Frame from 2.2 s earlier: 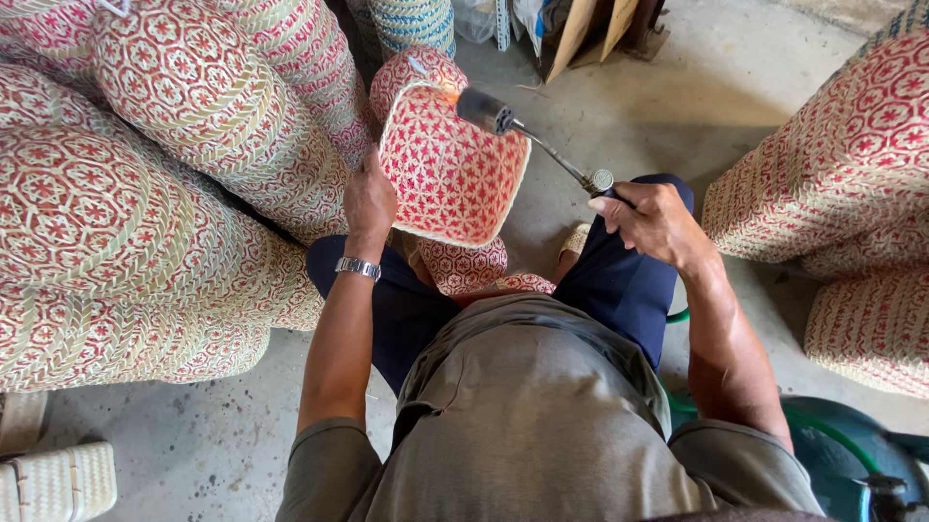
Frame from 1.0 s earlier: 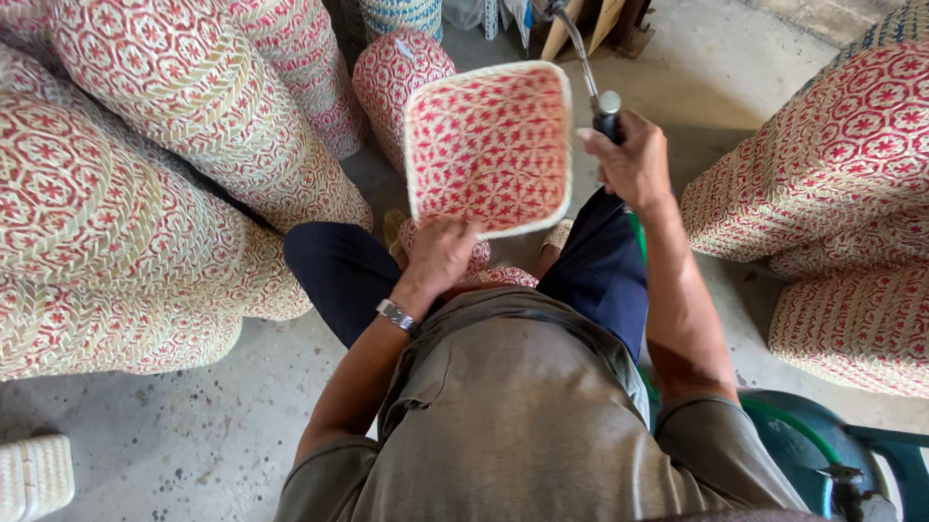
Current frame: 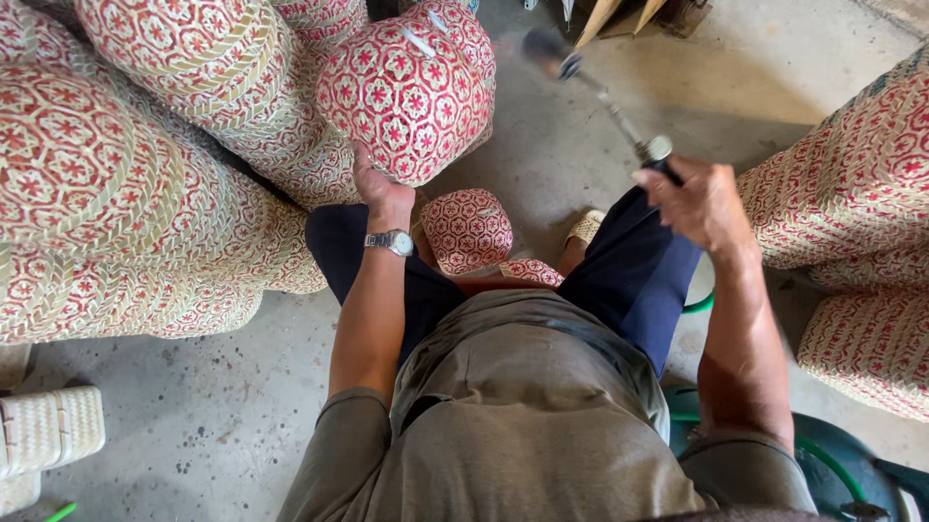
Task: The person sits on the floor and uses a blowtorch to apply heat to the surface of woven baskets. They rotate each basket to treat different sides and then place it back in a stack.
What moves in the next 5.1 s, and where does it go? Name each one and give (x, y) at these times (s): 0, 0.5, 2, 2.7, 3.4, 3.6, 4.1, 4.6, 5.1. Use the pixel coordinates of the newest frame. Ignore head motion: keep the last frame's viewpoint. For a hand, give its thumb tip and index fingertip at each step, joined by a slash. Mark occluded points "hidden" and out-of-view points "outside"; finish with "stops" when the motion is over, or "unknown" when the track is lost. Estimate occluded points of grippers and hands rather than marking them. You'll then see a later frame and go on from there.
gas blowtorch: (610, 109) outside outside outside outside outside outside stops
red-patterned woven basket: (402, 99) (415, 19) outside outside stops
red-patterned woven basket: (466, 231) (466, 231) (466, 231) (466, 231) (480, 228) (481, 233) (490, 236) (513, 220) (513, 211)
left hand: (348, 141)/(367, 119) (360, 69)/(382, 52) (429, 16)/outside (462, 99)/(432, 76) (474, 221)/(450, 224) (468, 222)/(455, 243) (462, 222)/(447, 252) (480, 216)/(475, 242) (488, 207)/(487, 233)
right hand: (637, 179)/(645, 189) (665, 61)/(680, 67) (596, 34)/(615, 38) (599, 32)/(616, 34) (592, 41)/(607, 42) (589, 43)/(605, 42) (611, 38)/(628, 47) stops

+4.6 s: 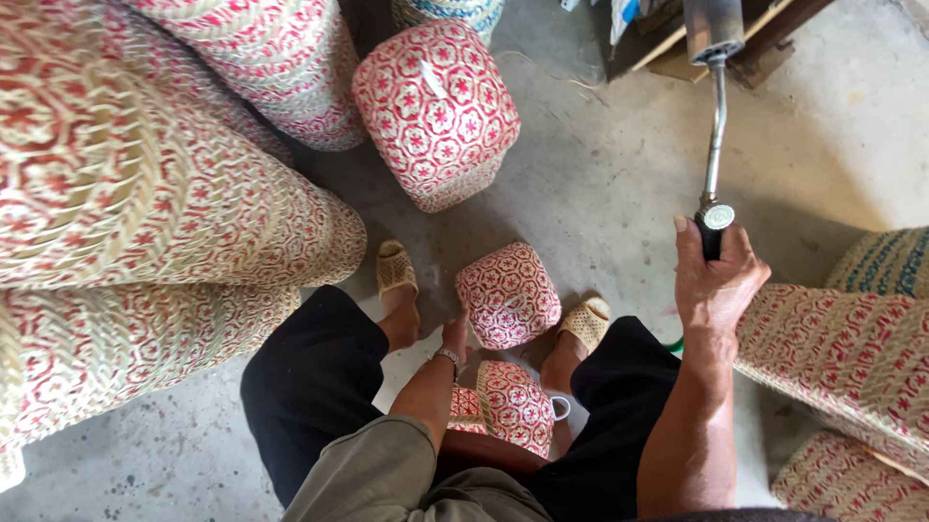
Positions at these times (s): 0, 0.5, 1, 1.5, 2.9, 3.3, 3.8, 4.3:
gas blowtorch: (716, 138) (708, 143) (707, 140) (710, 162) (552, 431) (624, 428) (646, 438) (678, 457)
red-patterned woven basket: (508, 296) (512, 282) (537, 259) (530, 246) (354, 265) (346, 313) (345, 390) outside
left hand: (469, 298)/(460, 312) (481, 288)/(476, 302) (508, 267)/(495, 272) (480, 251)/(491, 256) (321, 224)/(345, 195) (286, 237)/(318, 207) (240, 217)/(272, 199) (262, 289)/(307, 286)
right hand: (683, 220)/(701, 243) (676, 221)/(694, 244) (677, 219)/(699, 242) (681, 221)/(703, 244) (590, 513)/(630, 512) (644, 521)/outside outside outside

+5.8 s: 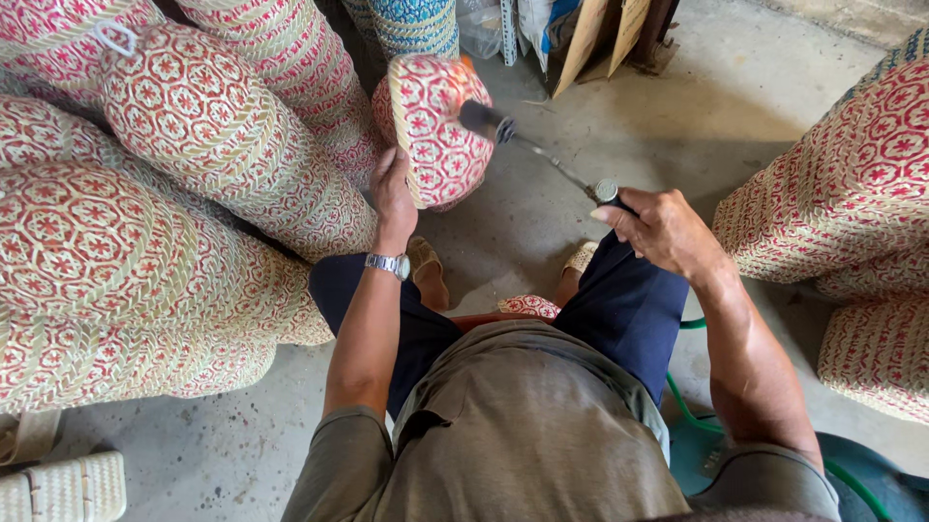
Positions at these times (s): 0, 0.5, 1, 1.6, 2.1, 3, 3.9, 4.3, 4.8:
gas blowtorch: (556, 164) (567, 182) (551, 185) (583, 167) (581, 174) (559, 173) (576, 86) (597, 69) (580, 99)
red-patterned woven basket: (440, 130) (407, 116) (410, 123) (410, 137) (400, 126) (381, 109) (460, 122) (502, 138) (529, 197)
left hand: (399, 149)/(412, 145) (362, 148)/(377, 131) (350, 148)/(360, 133) (346, 162)/(357, 153) (330, 165)/(342, 147) (408, 192)/(414, 172) (474, 219)/(482, 195) (532, 231)/(543, 207) (467, 165)/(456, 147)
right hand: (597, 214)/(623, 225) (604, 230)/(626, 248) (608, 229)/(625, 247) (622, 216)/(634, 237) (625, 219)/(640, 246) (604, 219)/(624, 232) (575, 163)/(609, 163) (594, 152)/(620, 154) (608, 167)/(633, 155)

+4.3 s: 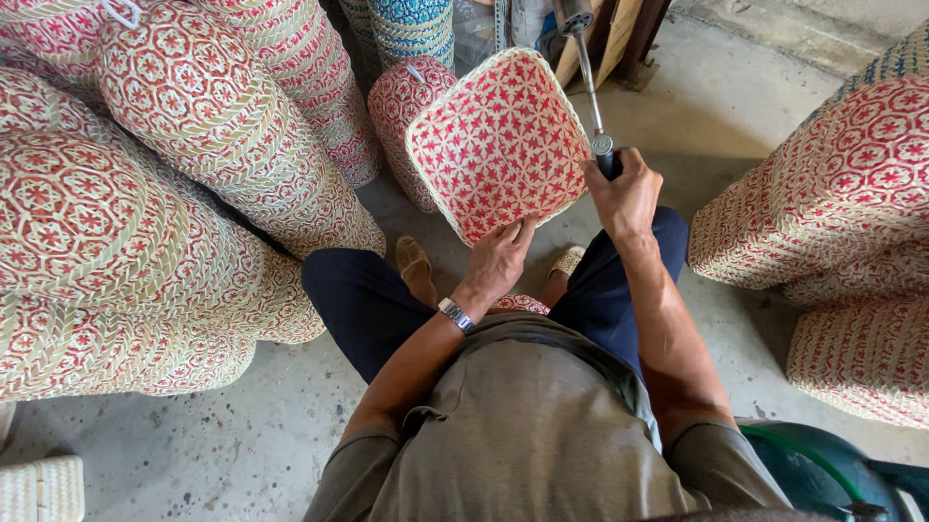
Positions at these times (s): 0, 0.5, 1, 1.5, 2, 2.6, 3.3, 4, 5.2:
gas blowtorch: (589, 84) (572, 112) (522, 176) (525, 177) (516, 197) (492, 212) (535, 167) (556, 178) (581, 190)
red-patterned woven basket: (498, 146) (522, 204) (500, 167) (462, 133) (452, 136) (423, 135) (435, 141) (446, 141) (448, 155)
left hand: (525, 237)/(536, 214) (463, 171)/(453, 155) (435, 192)/(442, 186) (422, 194)/(418, 180) (426, 205)/(420, 193) (414, 209)/(393, 189) (426, 215)/(401, 197) (405, 187)/(403, 178) (401, 178)/(403, 175)
right hand: (585, 162)/(610, 165) (598, 177)/(622, 166) (570, 218)/(586, 211) (551, 224)/(577, 230) (537, 232)/(562, 235) (526, 242)/(550, 245) (558, 216)/(582, 221) (579, 225)/(607, 237) (605, 237)/(617, 266)

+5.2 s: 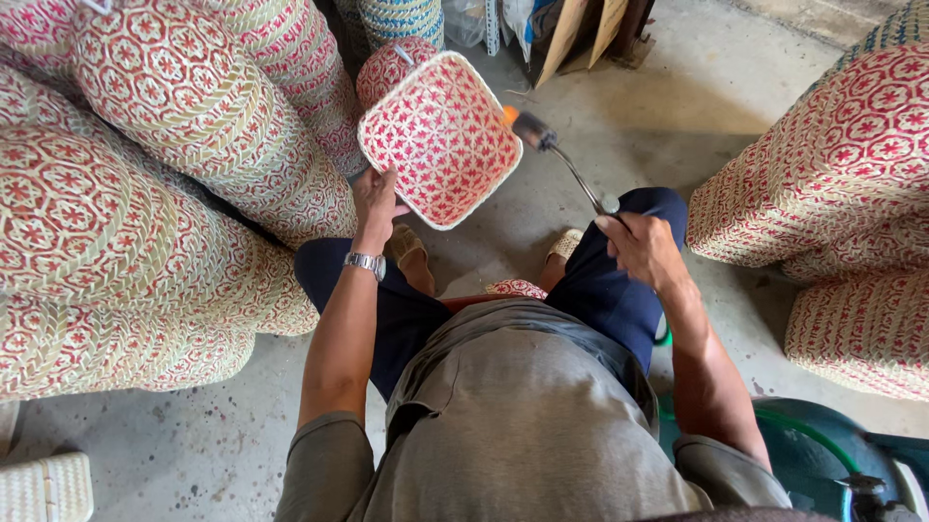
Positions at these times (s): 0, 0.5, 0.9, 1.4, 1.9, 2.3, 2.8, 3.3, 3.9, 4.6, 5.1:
gas blowtorch: (575, 173) (548, 147) (600, 173) (628, 98) (605, 83) (604, 85) (588, 104) (586, 157) (605, 88) (585, 39) (558, 57)
red-patterned woven basket: (440, 141) (446, 165) (433, 176) (456, 150) (503, 159) (504, 141) (463, 141) (398, 130) (390, 118) (386, 76) (400, 80)
left hand: (393, 166)/(395, 163) (398, 157)/(394, 157) (374, 157)/(372, 158) (408, 191)/(412, 189) (438, 193)/(432, 177) (453, 183)/(394, 148) (459, 204)/(459, 191) (347, 175)/(362, 158) (349, 153)/(366, 135) (352, 96)/(368, 85) (378, 84)/(354, 99)
right hand: (600, 220)/(613, 248) (575, 195)/(591, 218) (632, 212)/(648, 246) (618, 173)/(635, 197) (583, 154)/(618, 169) (594, 153)/(611, 165) (605, 165)/(613, 186) (617, 204)/(634, 225) (619, 147)/(636, 158) (597, 84)/(615, 85) (574, 92)/(594, 92)

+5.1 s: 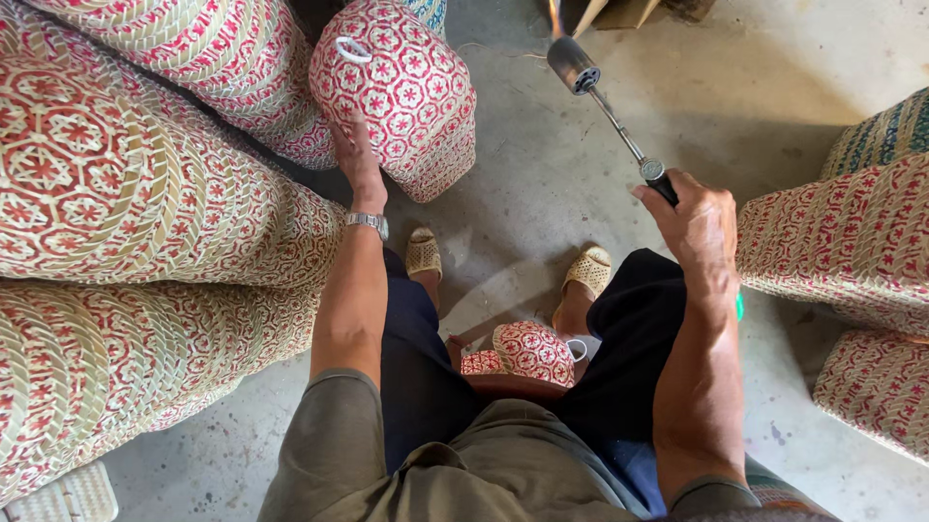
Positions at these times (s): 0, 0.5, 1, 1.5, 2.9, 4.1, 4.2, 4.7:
gas blowtorch: (618, 126) (615, 129) (609, 127) (604, 128) (612, 246) (591, 266) (588, 266) (647, 244)
red-patterned woven basket: (389, 80) (396, 75) (396, 74) (361, 95) stops
left hand: (356, 114)/(327, 119) (412, 92)/(333, 39) (427, 86)/(458, 42) (423, 158)/(435, 91) (495, 353)/(498, 319) (534, 403)/(538, 367) (540, 398)/(545, 365) (500, 361)/(505, 332)
right hand: (634, 191)/(664, 190) (630, 191)/(659, 190) (627, 190)/(654, 189) (623, 191)/(649, 186) (607, 318)/(631, 315) (585, 334)/(601, 331) (579, 334)/(595, 331) (633, 323)/(658, 329)

